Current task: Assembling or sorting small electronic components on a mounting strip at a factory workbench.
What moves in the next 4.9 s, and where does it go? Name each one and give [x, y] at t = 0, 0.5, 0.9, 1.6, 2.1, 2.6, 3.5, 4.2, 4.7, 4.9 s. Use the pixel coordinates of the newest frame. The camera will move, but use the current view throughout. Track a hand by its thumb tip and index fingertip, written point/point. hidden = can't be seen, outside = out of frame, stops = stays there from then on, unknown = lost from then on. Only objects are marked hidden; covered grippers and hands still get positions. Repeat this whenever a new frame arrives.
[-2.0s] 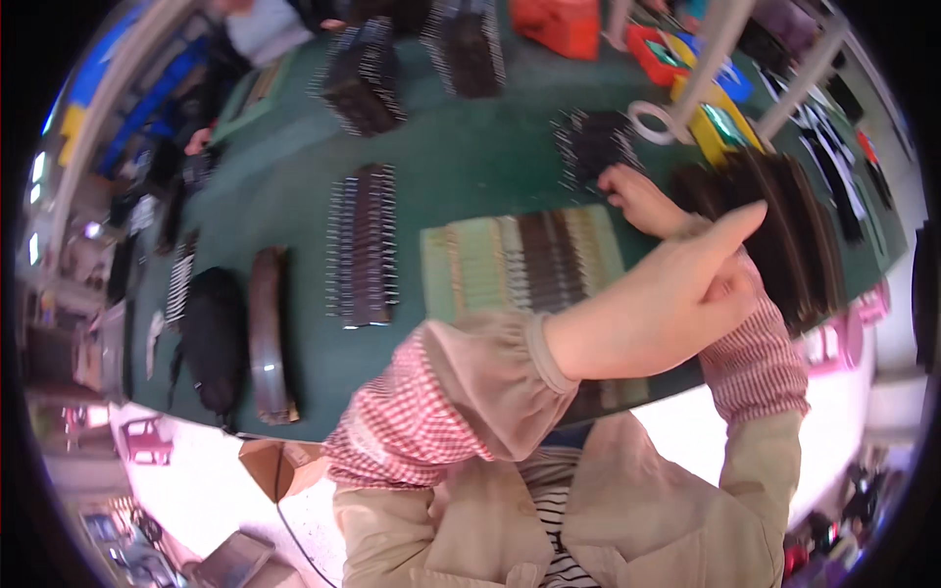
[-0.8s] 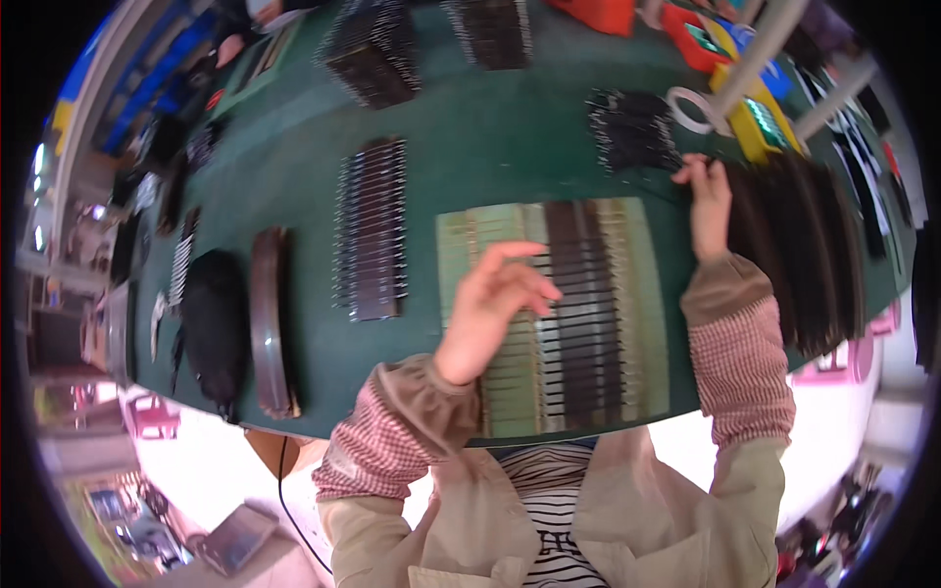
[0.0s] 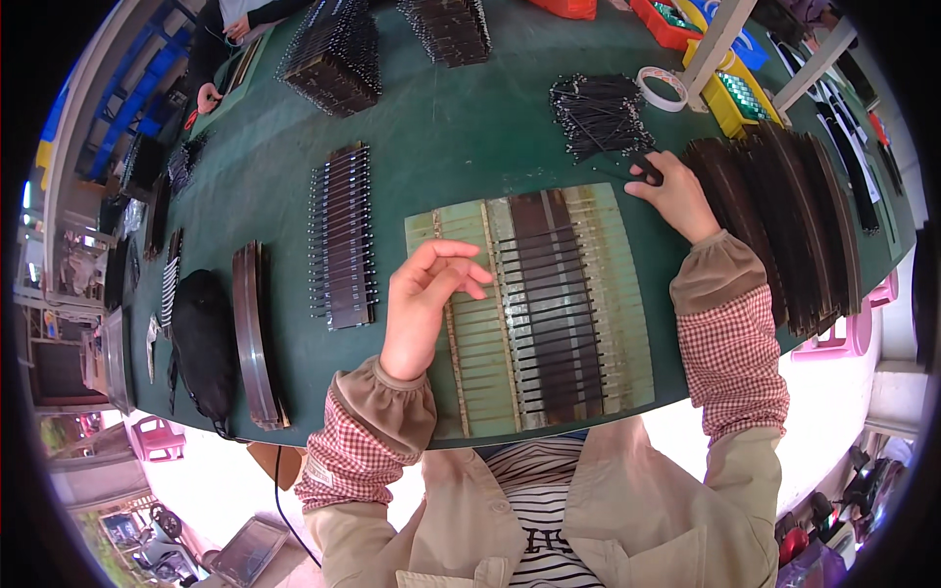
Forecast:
small bunch of black wires: [644, 168] [587, 202] [569, 188] [562, 190] [574, 184] [542, 202] [555, 186] [562, 174] [553, 178] [544, 179]
left hand: [462, 265]/[477, 250] [524, 229]/[531, 230] [478, 243]/[483, 228] [471, 246]/[479, 233] [477, 254]/[497, 228] [507, 226]/[508, 227] [470, 236]/[478, 221] [487, 220]/[495, 202] [473, 222]/[477, 213] [471, 227]/[477, 216]
right hand: [637, 168]/[646, 166] [579, 225]/[578, 217] [565, 215]/[559, 209] [562, 219]/[558, 209] [572, 193]/[569, 181] [545, 219]/[544, 225] [548, 207]/[545, 194] [556, 190]/[556, 191] [547, 198]/[545, 193] [540, 199]/[539, 191]

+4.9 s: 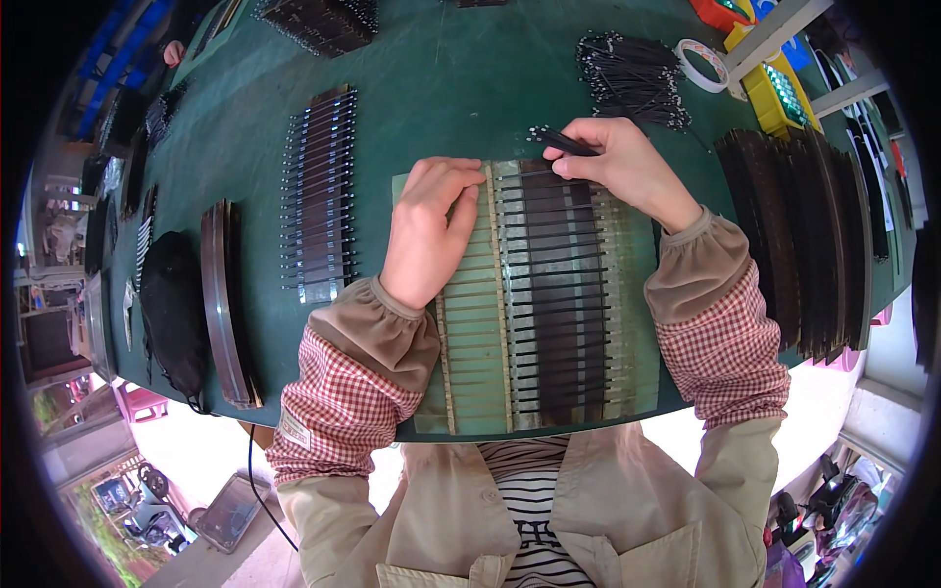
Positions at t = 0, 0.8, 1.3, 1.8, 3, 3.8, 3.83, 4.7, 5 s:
small bunch of black wires: [563, 143] [583, 145] [633, 116] [660, 106] [636, 81] hidden hidden hidden hidden
thin roll of clear tape: hidden hidden hidden hidden [405, 450] [541, 448] [542, 446] [539, 456] [537, 456]
left hand: [471, 191]/[480, 178] [476, 204]/[504, 167] [550, 322]/[526, 158] [582, 550]/[637, 561] [378, 436]/[381, 433] [533, 439]/[532, 431] [532, 439]/[533, 429] [546, 501]/[558, 487] [544, 500]/[557, 486]
right hand: [556, 164]/[555, 155] [581, 154]/[593, 144] [630, 130]/[634, 120] [643, 116]/[651, 104] [639, 82]/[643, 68] [561, 424]/[556, 413] [561, 425]/[558, 413] [532, 145]/[532, 138] [533, 149]/[535, 148]

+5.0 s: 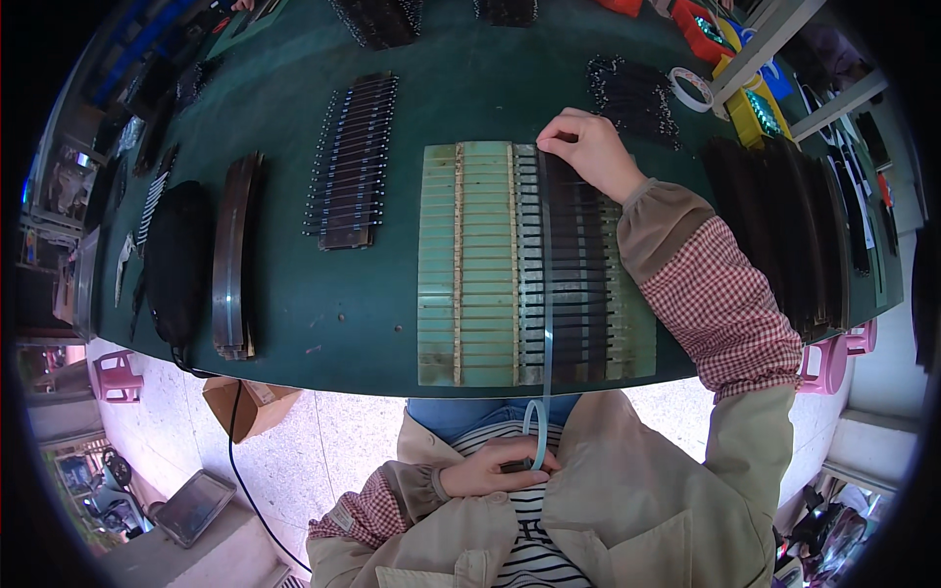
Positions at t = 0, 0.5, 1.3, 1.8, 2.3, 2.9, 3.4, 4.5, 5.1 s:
right hand: [545, 145]/[547, 145] [561, 153]/[547, 141] [576, 198]/[546, 175] [580, 203]/[561, 179] [583, 229]/[555, 201] [583, 246]/[552, 220] [582, 269]/[553, 241] [578, 272]/[585, 267] [594, 288]/[556, 264]

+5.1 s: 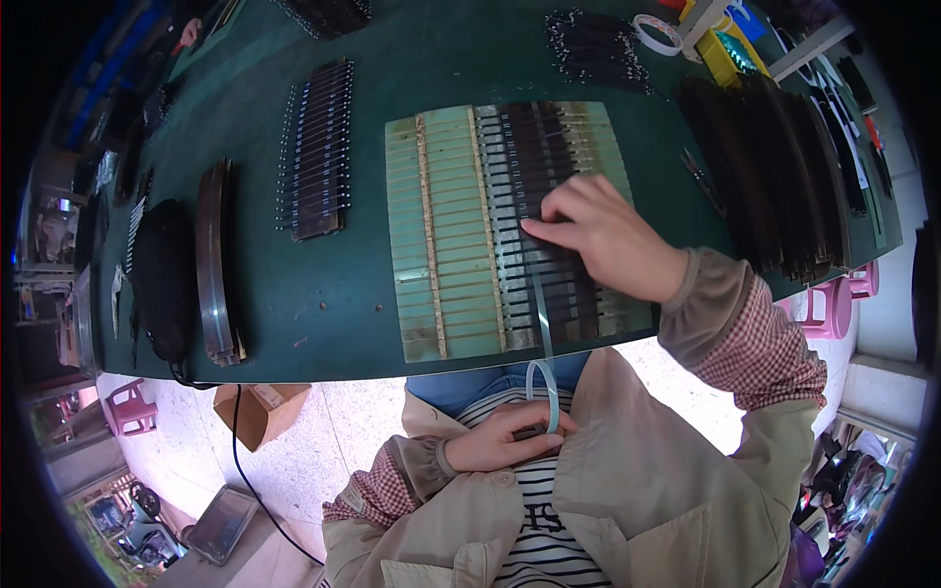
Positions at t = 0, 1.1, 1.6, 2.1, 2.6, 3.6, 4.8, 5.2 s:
thin roll of clear tape: [543, 395] [542, 393] [542, 392] [542, 392] [542, 394] [539, 392] [551, 399] [558, 409]
small black thread snips: [701, 179] [701, 179] [701, 179] [701, 179] [701, 179] [701, 179] [691, 226] [556, 351]
right hand: [577, 240]/[533, 219] [574, 280]/[534, 250] [577, 294]/[542, 258] [575, 323]/[539, 289] [579, 335]/[544, 300] [581, 362]/[545, 336] [689, 238]/[683, 217] [582, 347]/[562, 325]

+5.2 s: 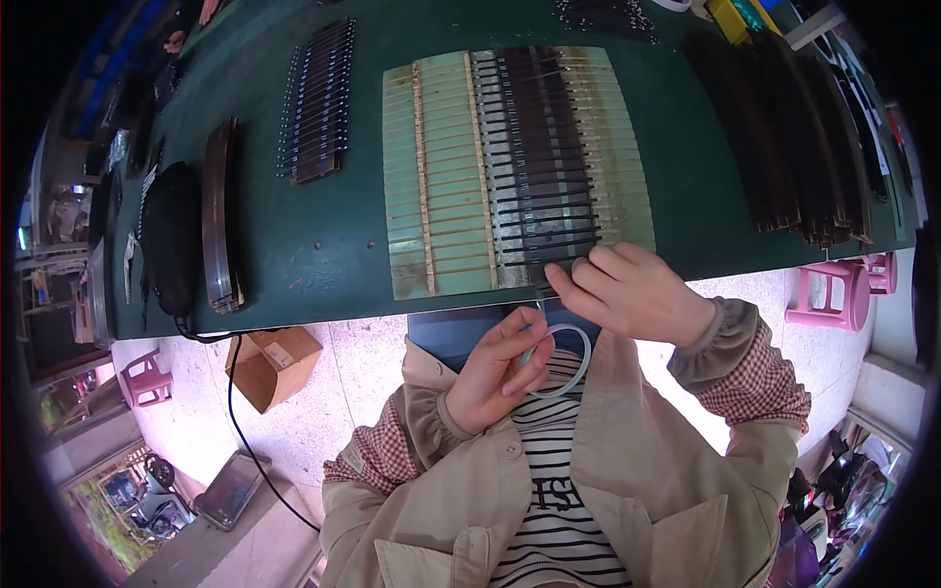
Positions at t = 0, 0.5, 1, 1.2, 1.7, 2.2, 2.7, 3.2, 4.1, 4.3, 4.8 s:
thin roll of clear tape: [556, 362] [553, 367] [559, 341] [555, 352] [590, 338] [580, 348] [586, 356] [577, 348] [275, 269] [266, 271] [266, 271]
small black thread snips: [550, 291] [692, 194] [728, 204] stops
strip of clear tape: hidden hidden hidden hidden [641, 238] [642, 204] [631, 158] [576, 107] [705, 15] outside [677, 43]
left hand: [535, 322]/[540, 324] [527, 334]/[530, 336] [535, 358]/[527, 347] [548, 363]/[549, 342] [584, 365]/[591, 366] [577, 343]/[588, 368] [589, 408]/[602, 388] [571, 369]/[591, 381] [312, 255]/[281, 229] [498, 196]/[440, 110] [527, 224]/[567, 206]
right hand: [583, 294]/[560, 268] [672, 223]/[682, 184] [596, 336]/[588, 311] [572, 344]/[571, 328] [698, 118]/[701, 113] [685, 57]/[681, 55] [632, 19]/[632, 20] outside unknown

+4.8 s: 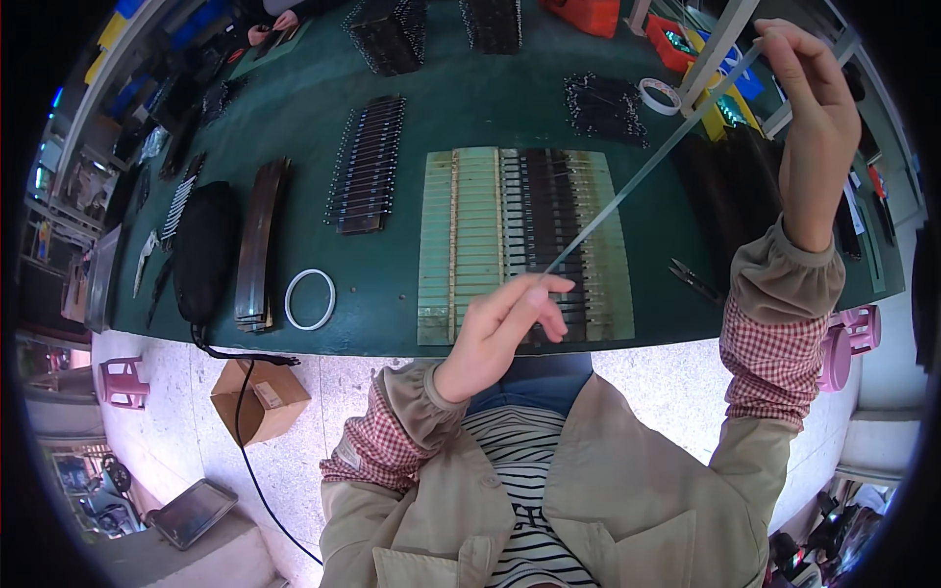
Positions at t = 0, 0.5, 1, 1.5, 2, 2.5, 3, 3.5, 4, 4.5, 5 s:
strip of clear tape: [650, 163] [646, 63] [620, 86] [652, 133] [634, 130] [688, 189] [707, 200] [676, 204] [647, 165] [672, 178] [661, 201]
left hand: [536, 292]/[566, 281] [527, 299]/[549, 275] [561, 171]/[522, 107] [547, 249]/[560, 237] [547, 261]/[567, 238] [536, 314]/[536, 308] [531, 350]/[551, 340] [476, 294]/[533, 341] [524, 270]/[518, 249] [547, 273]/[572, 262] [543, 288]/[562, 281]
right hand: [784, 56]/[770, 37] [733, 50]/[721, 43] [738, 55]/[728, 50] [750, 39]/[738, 33] [752, 48]/[732, 45] [792, 80]/[773, 77] [803, 98]/[788, 100] [788, 97]/[770, 101] [784, 95]/[765, 100] [799, 107]/[777, 111] [785, 111]/[765, 113]

